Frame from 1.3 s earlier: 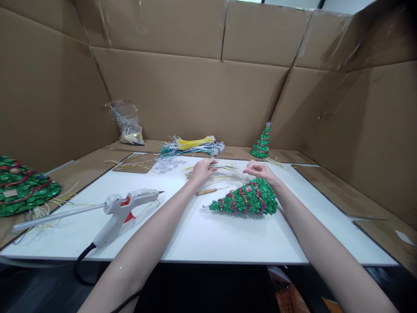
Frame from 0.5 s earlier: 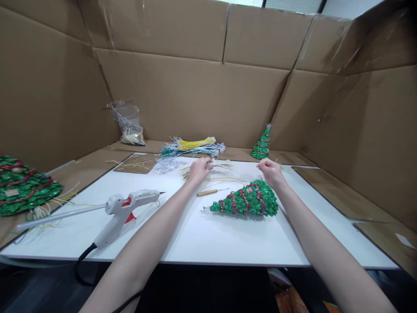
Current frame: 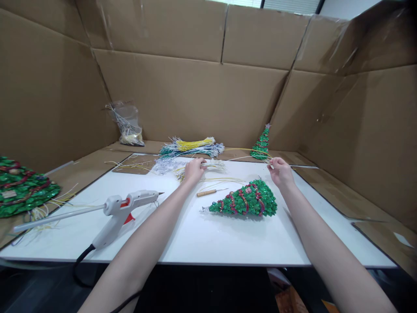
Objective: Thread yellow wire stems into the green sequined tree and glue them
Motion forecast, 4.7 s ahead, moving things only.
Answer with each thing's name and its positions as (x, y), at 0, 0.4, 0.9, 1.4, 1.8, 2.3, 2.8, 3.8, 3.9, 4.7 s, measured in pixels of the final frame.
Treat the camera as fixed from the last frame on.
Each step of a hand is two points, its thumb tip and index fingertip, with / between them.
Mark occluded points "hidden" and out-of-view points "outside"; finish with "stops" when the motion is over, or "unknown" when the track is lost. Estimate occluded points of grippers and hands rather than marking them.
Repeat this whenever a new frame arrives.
bundle of yellow wire stems: (199, 167) (200, 164) (201, 165) (208, 166) (208, 167) (204, 166) (203, 165) (199, 166) stops
yellow wire stem: (250, 151) (236, 168) (225, 178) stops
yellow wire stem: hidden hidden hidden hidden (225, 169) (232, 165) (243, 161) (268, 153) (269, 155) (240, 162)
left hand: (205, 167)/(207, 163) (206, 164)/(207, 161) (207, 165)/(208, 161) (215, 167)/(216, 163) (216, 168)/(217, 164) (212, 167)/(213, 163) (210, 166)/(211, 162) (205, 166)/(207, 161) stops
right hand: (270, 160)/(274, 164) (257, 166)/(258, 169) (246, 174)/(247, 175) (243, 173)/(242, 173) (243, 173)/(243, 175) (253, 166)/(254, 168) (263, 162)/(264, 163) (290, 157)/(290, 163) (290, 157)/(290, 163) (259, 160)/(260, 161)

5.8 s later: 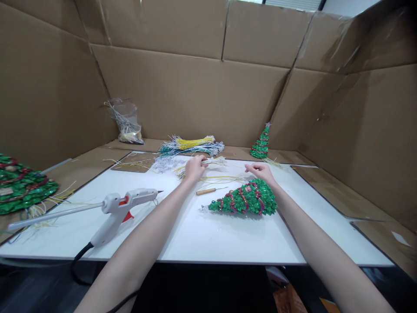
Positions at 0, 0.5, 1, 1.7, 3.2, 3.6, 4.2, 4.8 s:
bundle of yellow wire stems: (199, 164) (202, 165) (202, 165) (200, 164) (199, 165) (199, 165) (207, 168) (208, 168)
yellow wire stem: hidden (223, 166) (228, 164) (251, 159) (227, 172) (221, 177) hidden hidden
left hand: (206, 165)/(207, 161) (209, 166)/(210, 162) (209, 166)/(210, 162) (207, 165)/(208, 161) (207, 165)/(208, 161) (207, 166)/(208, 161) (214, 169)/(216, 165) (216, 169)/(218, 165)
right hand: (245, 165)/(247, 172) (242, 170)/(242, 170) (247, 166)/(248, 167) (271, 158)/(272, 161) (248, 166)/(246, 166) (241, 171)/(241, 172) (240, 171)/(239, 169) (238, 174)/(241, 173)

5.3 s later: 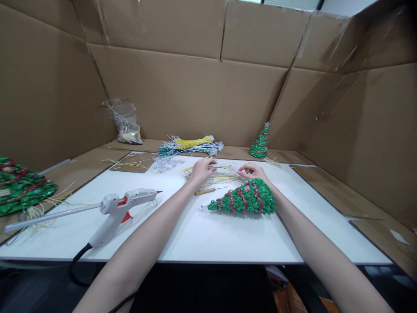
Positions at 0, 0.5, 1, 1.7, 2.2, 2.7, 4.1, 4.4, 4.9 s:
bundle of yellow wire stems: (208, 168) (208, 168) (203, 166) (196, 164) (196, 164) (196, 164) (209, 167) (208, 167) (202, 164)
yellow wire stem: hidden (223, 169) (226, 166) (241, 156) (239, 146) (228, 174) hidden hidden hidden
left hand: (215, 169)/(217, 165) (215, 169)/(217, 166) (210, 167)/(212, 163) (204, 164)/(205, 160) (203, 164)/(204, 160) (203, 164)/(204, 160) (216, 168)/(218, 164) (217, 168)/(218, 165) (209, 165)/(211, 161)
right hand: (238, 172)/(240, 173) (239, 171)/(241, 173) (244, 169)/(246, 170) (261, 162)/(264, 165) (259, 159)/(261, 161) (247, 170)/(249, 170) (241, 172)/(242, 173) (242, 172)/(242, 173) (249, 166)/(251, 168)

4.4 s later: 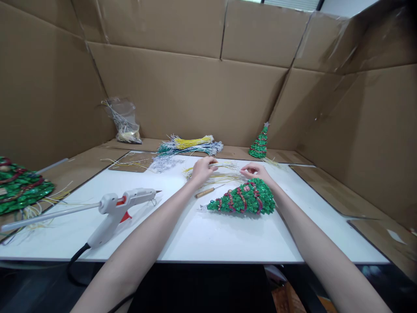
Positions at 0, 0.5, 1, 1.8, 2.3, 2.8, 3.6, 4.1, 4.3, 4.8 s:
bundle of yellow wire stems: (208, 167) (202, 164) (199, 163) (194, 162) (202, 164) (209, 168) (205, 166) (199, 163) (196, 162) (194, 161)
yellow wire stem: (224, 168) (231, 163) (237, 161) (235, 167) (224, 177) hidden hidden hidden hidden hidden
yellow wire stem: hidden hidden hidden hidden hidden (224, 169) (227, 166) (239, 160) (250, 157) (235, 166)
left hand: (216, 168)/(218, 164) (209, 165)/(210, 161) (206, 164)/(207, 160) (201, 162)/(203, 159) (209, 166)/(211, 162) (216, 169)/(218, 165) (213, 167)/(215, 163) (205, 164)/(206, 160) (203, 163)/(204, 159) (201, 161)/(201, 158)
right hand: (241, 171)/(241, 173) (249, 166)/(251, 168) (257, 163)/(259, 164) (255, 162)/(255, 164) (244, 170)/(244, 171) (240, 173)/(240, 173) (246, 168)/(247, 170) (261, 161)/(260, 162) (269, 160)/(269, 160) (259, 161)/(259, 163)

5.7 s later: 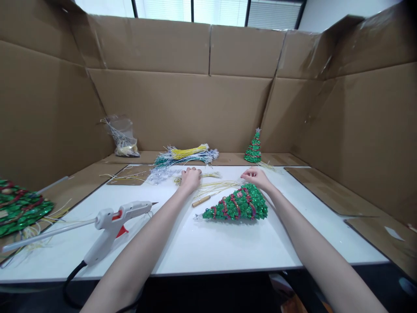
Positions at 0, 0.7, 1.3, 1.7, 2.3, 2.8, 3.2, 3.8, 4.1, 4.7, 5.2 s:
bundle of yellow wire stems: (197, 177) (195, 152) (200, 165) stops
left hand: (199, 177)/(201, 174) (200, 155)/(205, 154) (210, 163)/(207, 159) (203, 178)/(204, 173) (210, 173)/(212, 176) (209, 184)/(211, 186) (214, 188)/(215, 189) (215, 188)/(217, 189) (214, 183)/(215, 177) (210, 180)/(216, 179) (214, 183)/(217, 184)
right hand: (242, 175)/(242, 178) (244, 173)/(242, 176) (245, 174)/(243, 177) (246, 170)/(243, 173) (245, 168)/(243, 172) (242, 174)/(240, 177) (241, 184)/(241, 181) (239, 176)/(241, 180) (240, 172)/(240, 175) (239, 175)/(239, 176) (241, 176)/(239, 179)

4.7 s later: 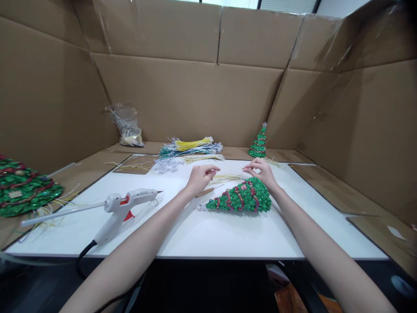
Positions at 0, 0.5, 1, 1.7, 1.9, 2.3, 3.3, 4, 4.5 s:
yellow wire stem: hidden hidden (229, 178) (229, 178) (229, 178) (229, 178) (226, 178) (217, 169) (216, 176)
left hand: (214, 172)/(220, 172) (218, 175)/(220, 176) (216, 177)/(217, 179) (215, 181)/(214, 184) (213, 182)/(212, 185) (215, 183)/(214, 185) (228, 192)/(226, 185) (231, 189)/(226, 183) (228, 188)/(222, 183)
right hand: (243, 168)/(243, 170) (244, 170)/(243, 172) (244, 172)/(243, 176) (248, 169)/(246, 174) (250, 167)/(247, 172) (252, 166)/(250, 171) (253, 162)/(250, 163) (255, 160)/(247, 169) (250, 170)/(250, 187)

